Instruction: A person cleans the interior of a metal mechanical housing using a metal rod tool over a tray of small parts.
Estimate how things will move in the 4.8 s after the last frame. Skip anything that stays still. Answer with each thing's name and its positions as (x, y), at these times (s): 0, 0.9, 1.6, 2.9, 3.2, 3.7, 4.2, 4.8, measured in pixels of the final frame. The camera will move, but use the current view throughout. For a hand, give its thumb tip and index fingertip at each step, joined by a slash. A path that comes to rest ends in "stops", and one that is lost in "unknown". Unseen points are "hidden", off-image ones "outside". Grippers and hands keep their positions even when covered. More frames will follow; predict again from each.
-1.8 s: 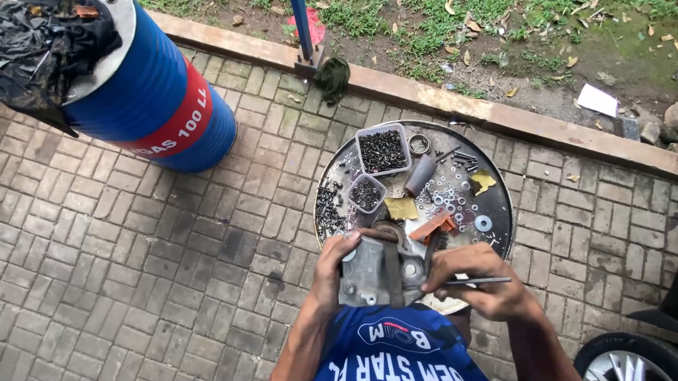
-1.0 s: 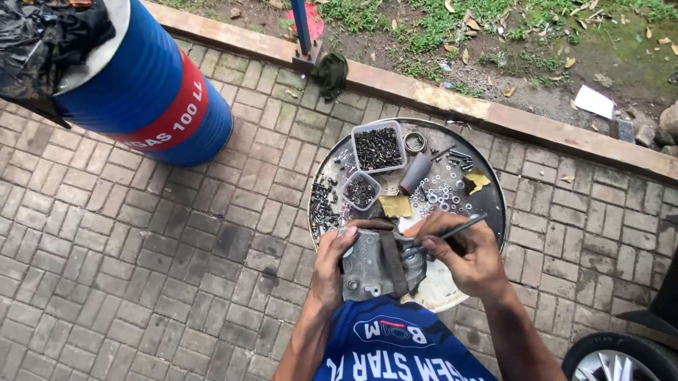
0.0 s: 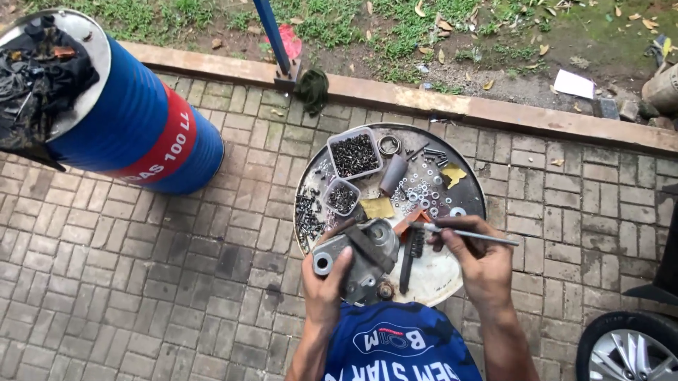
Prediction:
gray metal housing with rubber band: (358, 257) (373, 262) (369, 259) (370, 257) (367, 256) (370, 253) (360, 238) (380, 243)
metal rod tool: (466, 234) (445, 259) (477, 226) (455, 242) (458, 241) (457, 240) (461, 205) (434, 211)
left hand: (350, 252)/(352, 225) (375, 264)/(364, 240) (359, 254)/(350, 232) (362, 257)/(366, 233) (358, 255)/(365, 233) (361, 251)/(370, 234) (346, 226)/(348, 212) (393, 265)/(371, 213)
right hand: (443, 236)/(443, 223) (414, 261)/(411, 256) (448, 221)/(446, 220) (422, 227)/(411, 233) (426, 231)/(414, 235) (420, 227)/(413, 233) (438, 201)/(431, 193) (423, 208)/(413, 195)

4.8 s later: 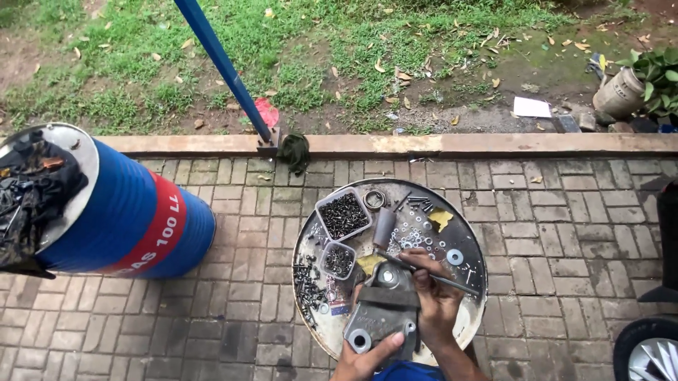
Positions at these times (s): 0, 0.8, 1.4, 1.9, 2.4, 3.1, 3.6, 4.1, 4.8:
gray metal housing with rubber band: (383, 313) (357, 306) (368, 312) (375, 316) (373, 322) (364, 323) (371, 324) (368, 321) (362, 321)
metal rod tool: (429, 273) (443, 286) (424, 304) (440, 314) (445, 317) (446, 307) (452, 320) (454, 322) (443, 311)
left hand: (401, 336)/(369, 281) (375, 321)/(334, 275) (389, 334)/(368, 287) (393, 343)/(378, 299) (382, 346)/(378, 307) (368, 350)/(370, 319) (373, 355)/(379, 324) (371, 349)/(376, 334) (362, 344)/(365, 334)
right hand: (418, 272)/(406, 260) (431, 285)/(429, 275) (405, 295)/(401, 287) (412, 302)/(407, 296) (418, 308)/(414, 302) (416, 302)/(409, 300) (423, 305)/(418, 304) stops

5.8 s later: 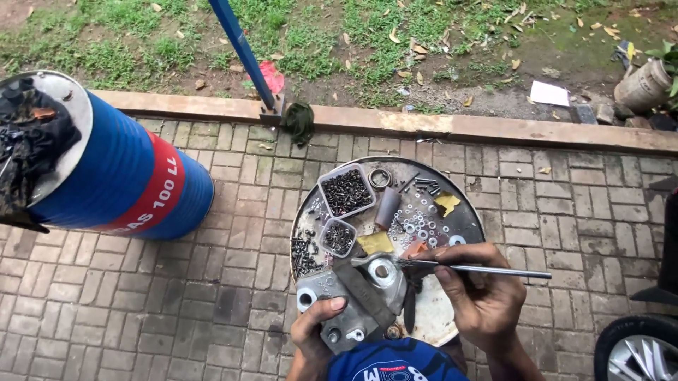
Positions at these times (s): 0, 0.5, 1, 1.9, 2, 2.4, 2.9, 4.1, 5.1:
gray metal housing with rubber band: (353, 302) (356, 309) (358, 315) (366, 309) (365, 307) (368, 312) (359, 315) (348, 329) (364, 295)
metal rod tool: (477, 269) (473, 293) (469, 305) (475, 296) (479, 297) (486, 295) (459, 281) (463, 286) (442, 297)
left hand: (335, 301)/(341, 276) (353, 325)/(364, 275) (354, 332)/(365, 280) (367, 331)/(368, 274) (367, 330)/(366, 273) (373, 338)/(366, 277) (351, 340)/(343, 271) (324, 325)/(345, 282) (338, 338)/(330, 276)
right hand: (442, 267)/(442, 257) (422, 277)/(429, 266) (413, 289)/(413, 283) (421, 284)/(424, 280) (424, 275)/(426, 273) (430, 284)/(434, 282) (424, 275)/(428, 270) (426, 293)/(425, 292) (423, 301)/(427, 290)

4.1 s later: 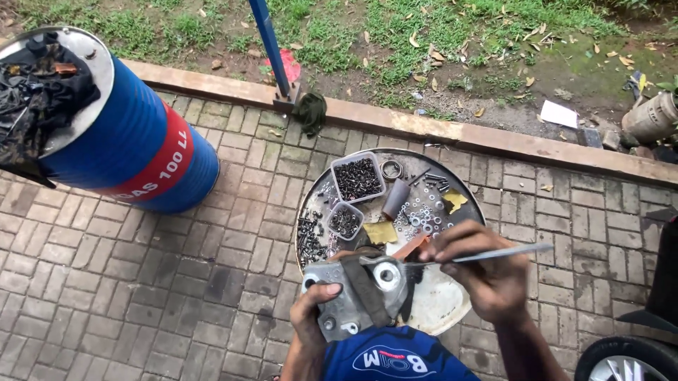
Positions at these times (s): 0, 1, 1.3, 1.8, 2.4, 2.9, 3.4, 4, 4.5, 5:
gray metal housing with rubber band: (355, 295) (370, 270) (385, 282) (432, 302) (437, 278) (355, 263) (336, 255) (335, 248) (332, 197) (328, 201)
metal rod tool: (477, 256) (448, 275) (472, 300) (528, 349) (508, 335) (435, 333) (394, 296) (398, 308) (403, 304) (398, 312)
left hand: (333, 288)/(355, 253) (344, 304)/(337, 251) (352, 310)/(385, 261) (418, 312)/(443, 261) (410, 275)/(440, 230) (343, 256)/(387, 265) (334, 247)/(369, 251) (330, 242)/(356, 244) (310, 180)/(369, 186) (312, 185)/(372, 201)
right hand: (439, 261)/(439, 259) (429, 277)/(434, 268) (445, 294)/(450, 286) (488, 330)/(497, 327) (463, 319)/(467, 313) (401, 310)/(401, 308) (383, 288)/(379, 286) (384, 300)/(373, 291) (405, 293)/(390, 261) (379, 286)/(382, 272)

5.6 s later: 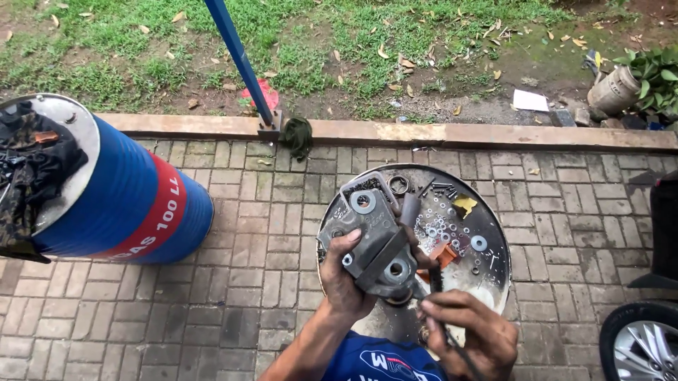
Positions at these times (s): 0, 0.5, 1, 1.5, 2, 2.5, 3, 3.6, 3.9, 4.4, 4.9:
gray metal housing with rubber band: (371, 244) (365, 253) (367, 259) (363, 269) (365, 269) (364, 266) (375, 251) (379, 247) (377, 251) (367, 253) (385, 236)
metal rod tool: (453, 342) (437, 348) (450, 358) (459, 375) (460, 363) (472, 357) (455, 323) (471, 325) (461, 332) (457, 324) (502, 314)
left hand: (354, 232)/(396, 216) (350, 242)/(383, 229) (351, 249)/(394, 230) (345, 261)/(380, 236) (352, 266)/(393, 236) (345, 256)/(386, 234) (358, 238)/(398, 226) (359, 236)/(416, 245) (359, 242)/(402, 228) (353, 241)/(383, 232) (372, 225)/(416, 219)
right hand: (426, 316)/(426, 308) (415, 328)/(409, 317) (418, 331)/(420, 326) (422, 340)/(422, 338) (423, 326)/(428, 328) (435, 330)/(434, 325) (434, 316)/(431, 307) (428, 300)/(428, 293) (420, 303)/(418, 295) (416, 295)/(423, 291) (452, 288)/(462, 282)

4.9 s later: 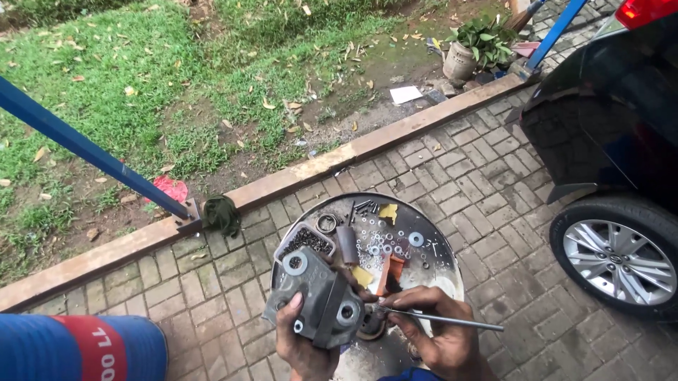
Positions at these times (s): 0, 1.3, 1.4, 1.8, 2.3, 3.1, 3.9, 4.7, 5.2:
gray metal housing with rubber band: (316, 300) (323, 312) (322, 313) (325, 317) (328, 317) (321, 286) (327, 303) (321, 307) (319, 310)
metal rod tool: (441, 319) (413, 332) (409, 328) (414, 332) (426, 331) (454, 315) (436, 343) (436, 361) (444, 357)
left hand: (297, 297)/(337, 266) (303, 310)/(352, 289) (306, 310)/(350, 290) (305, 317)/(352, 292) (310, 312)/(359, 297) (301, 294)/(325, 261) (315, 308)/(354, 271) (310, 311)/(328, 246) (305, 313)/(349, 276)
right hand: (392, 317)/(398, 307) (370, 337)/(362, 327) (370, 332)/(364, 323) (377, 338)/(370, 329) (382, 327)/(380, 324) (397, 314)/(399, 304) (381, 324)/(379, 313) (379, 348)/(371, 341) (382, 336)/(376, 331)

